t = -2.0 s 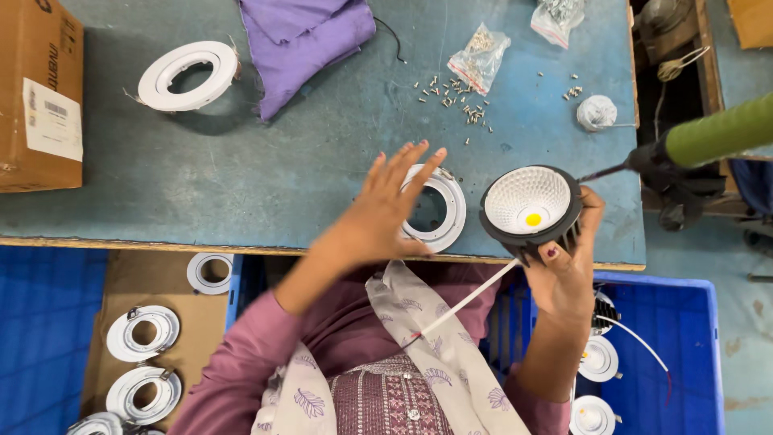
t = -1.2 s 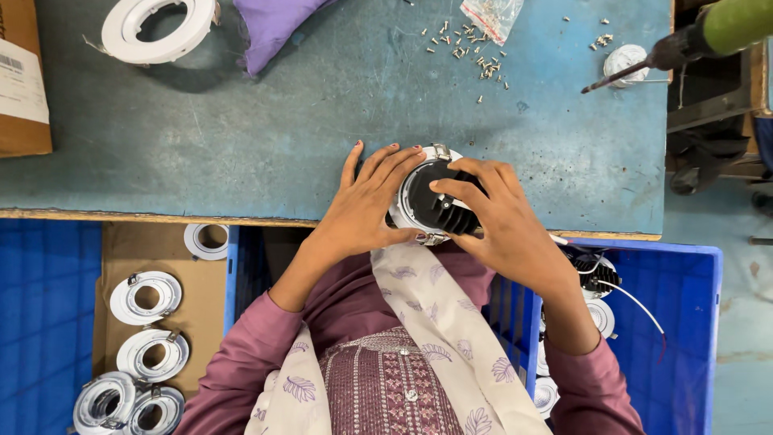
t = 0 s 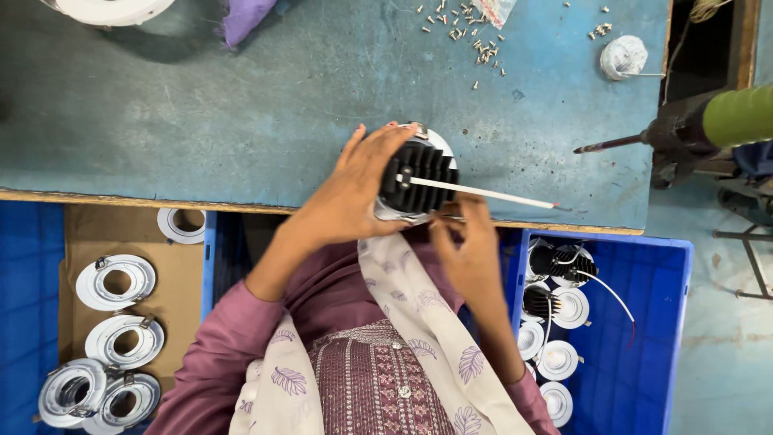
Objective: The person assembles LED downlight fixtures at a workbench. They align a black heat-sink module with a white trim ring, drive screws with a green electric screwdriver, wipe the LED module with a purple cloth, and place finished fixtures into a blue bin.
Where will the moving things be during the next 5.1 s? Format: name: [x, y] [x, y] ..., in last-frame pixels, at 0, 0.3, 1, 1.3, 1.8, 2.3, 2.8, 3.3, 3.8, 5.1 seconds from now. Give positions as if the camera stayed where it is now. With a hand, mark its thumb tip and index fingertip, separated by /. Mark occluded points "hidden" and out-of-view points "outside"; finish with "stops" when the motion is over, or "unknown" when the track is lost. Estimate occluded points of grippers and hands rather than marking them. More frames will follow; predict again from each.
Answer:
black heat-sink LED module: [418, 179] [403, 174] [403, 174] [403, 174] [403, 174] [403, 174] [403, 174] [403, 174] [413, 180] [411, 180]
white trim ring: [413, 175] [393, 171] stops
green electric screwdriver: [737, 118] [737, 118] [737, 118] [737, 118] [726, 174] [709, 261] [714, 244] [717, 258] [618, 309] [590, 275]
left hand: [409, 224]/[411, 127] [399, 97]/[404, 57] [457, 36]/[460, 27] [476, 25]/[475, 19] [427, 195]/[427, 185] [404, 220]/[414, 171] [404, 217]/[414, 170] [411, 246]/[413, 178] [438, 154]/[457, 144] [430, 163]/[448, 162]
right hand: [437, 221]/[447, 192] [470, 215]/[458, 203] [657, 179]/[625, 174] [748, 109]/[737, 95] outside/[757, 149] outside outside outside outside/[707, 286] [767, 375]/[664, 240]

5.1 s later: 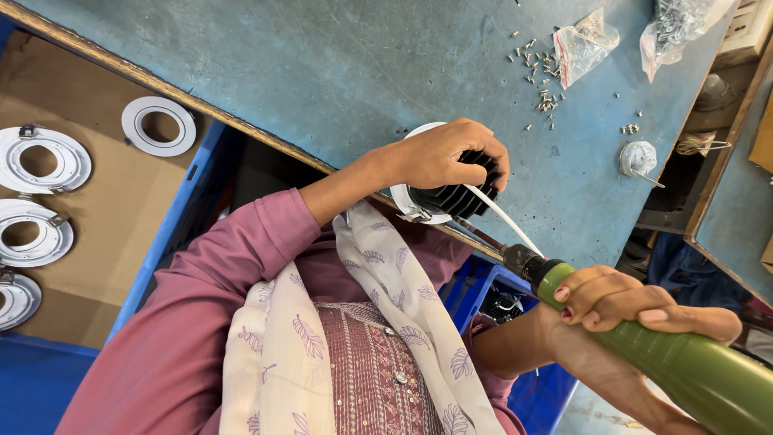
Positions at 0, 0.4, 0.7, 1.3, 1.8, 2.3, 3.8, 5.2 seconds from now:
white trim ring: [432, 176] [432, 176] [432, 176] [431, 176] [429, 178] [435, 175] [435, 175] [444, 190]
green electric screwdriver: [628, 331] [630, 329] [627, 318] [611, 326] [589, 330] [657, 353] [672, 309] [586, 282]
left hand: [481, 179]/[492, 184] [479, 180]/[493, 184] [480, 180]/[493, 184] [477, 177]/[492, 184] [479, 171]/[491, 184] [538, 106]/[545, 105] [428, 202]/[445, 172] [504, 182]/[508, 189]
right hand: outside/[664, 320] outside/[671, 321] outside/[663, 310] [678, 434]/[640, 316] outside/[618, 307] outside/[673, 343] [767, 396]/[752, 377] [664, 420]/[604, 256]

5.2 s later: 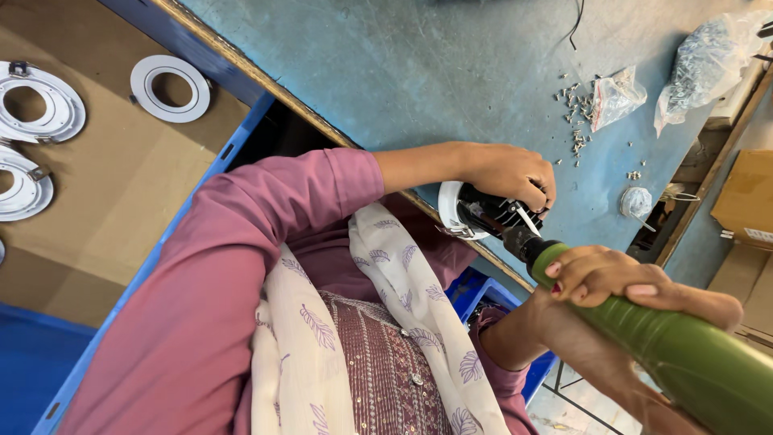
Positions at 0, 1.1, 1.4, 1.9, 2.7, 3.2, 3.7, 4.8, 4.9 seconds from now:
black heat-sink LED module: [499, 209] [502, 214] [503, 214] [527, 217] [549, 210] [549, 231] stops
white trim ring: [469, 205] [472, 206] [470, 206] [497, 203] [518, 204] [509, 214] stops
green electric screwdriver: [628, 317] [637, 322] [631, 353] [671, 394] outside [647, 411] [669, 403] [659, 383] [656, 378]
left hand: [538, 211]/[536, 216] [542, 208]/[538, 212] [531, 207]/[533, 211] [513, 268]/[524, 170] [485, 193]/[583, 179] [510, 179]/[549, 223] [549, 153]/[562, 153] [525, 277]/[526, 270] [506, 285]/[508, 278]
right hand: outside/[651, 297] outside/[677, 304] outside/[674, 354] outside/[723, 405] outside outside outside/[710, 419] [719, 418]/[696, 414] [707, 411]/[682, 409]

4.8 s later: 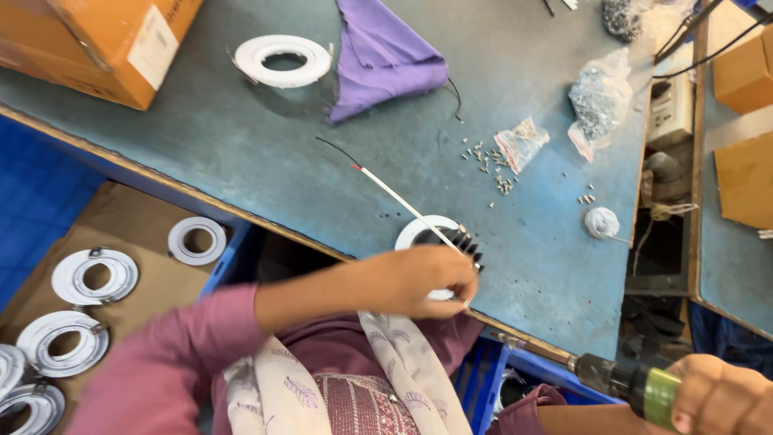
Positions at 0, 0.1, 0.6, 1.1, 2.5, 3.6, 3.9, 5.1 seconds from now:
green electric screwdriver: [682, 405] [675, 400] [631, 371] [619, 367] [657, 389] [545, 325] [544, 326] [660, 401]
small silver screw: hidden hidden [448, 320] [445, 321] [459, 309] hidden hidden hidden
left hand: [462, 307]/[462, 300] [446, 319]/[449, 312] [434, 326]/[440, 318] [433, 327]/[433, 321] [479, 282]/[490, 285] [499, 271]/[483, 274] [503, 265]/[486, 263] [500, 190]/[504, 194]
right hand: [768, 433]/outside [746, 425]/outside [690, 397]/[685, 407] [683, 386]/[692, 370] [743, 423]/[717, 427] [582, 388]/[564, 304] [578, 392]/[563, 309] outside/[665, 386]

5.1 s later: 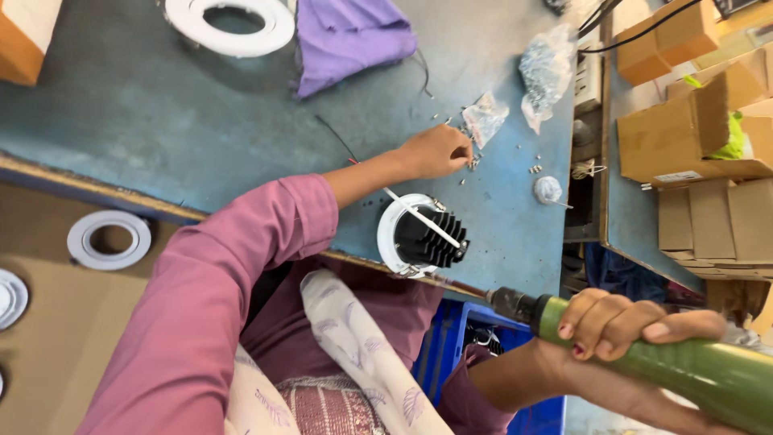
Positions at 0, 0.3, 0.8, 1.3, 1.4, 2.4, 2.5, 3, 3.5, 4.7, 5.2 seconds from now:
green electric screwdriver: [640, 350] [617, 349] [578, 322] [571, 326] [574, 324] [560, 329] [562, 328] [561, 321] [585, 322] hidden hidden
left hand: [467, 165]/[469, 168] [465, 170]/[467, 170] [471, 158]/[472, 155] [497, 158]/[492, 150] [515, 160]/[507, 156] [422, 319]/[419, 309] [422, 314]/[421, 307] [416, 312]/[431, 285] [412, 302]/[433, 274] [451, 253]/[459, 260] [458, 251]/[456, 261]
right hand: outside/[649, 341] [700, 422]/[619, 337] [608, 320]/[581, 301] [581, 312]/[556, 324] [598, 322]/[581, 322] [622, 330]/[608, 339] [622, 332]/[610, 339] [626, 314]/[610, 327] [671, 316]/[636, 323] unknown

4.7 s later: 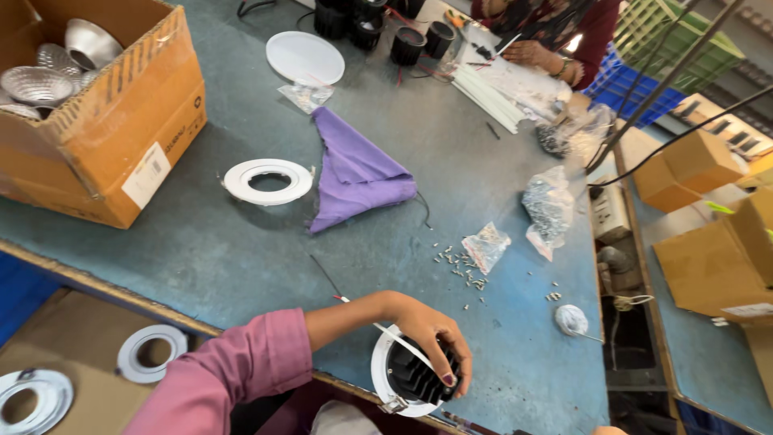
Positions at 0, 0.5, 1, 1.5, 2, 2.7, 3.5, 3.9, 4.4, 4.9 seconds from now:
left hand: [447, 384]/[459, 394] [454, 383]/[457, 395] [455, 377]/[466, 396] [450, 398]/[462, 403] [451, 398]/[461, 404] [451, 397]/[460, 402] [459, 394]/[467, 398] [456, 394]/[468, 396] [448, 396]/[456, 396] [446, 397]/[454, 397]

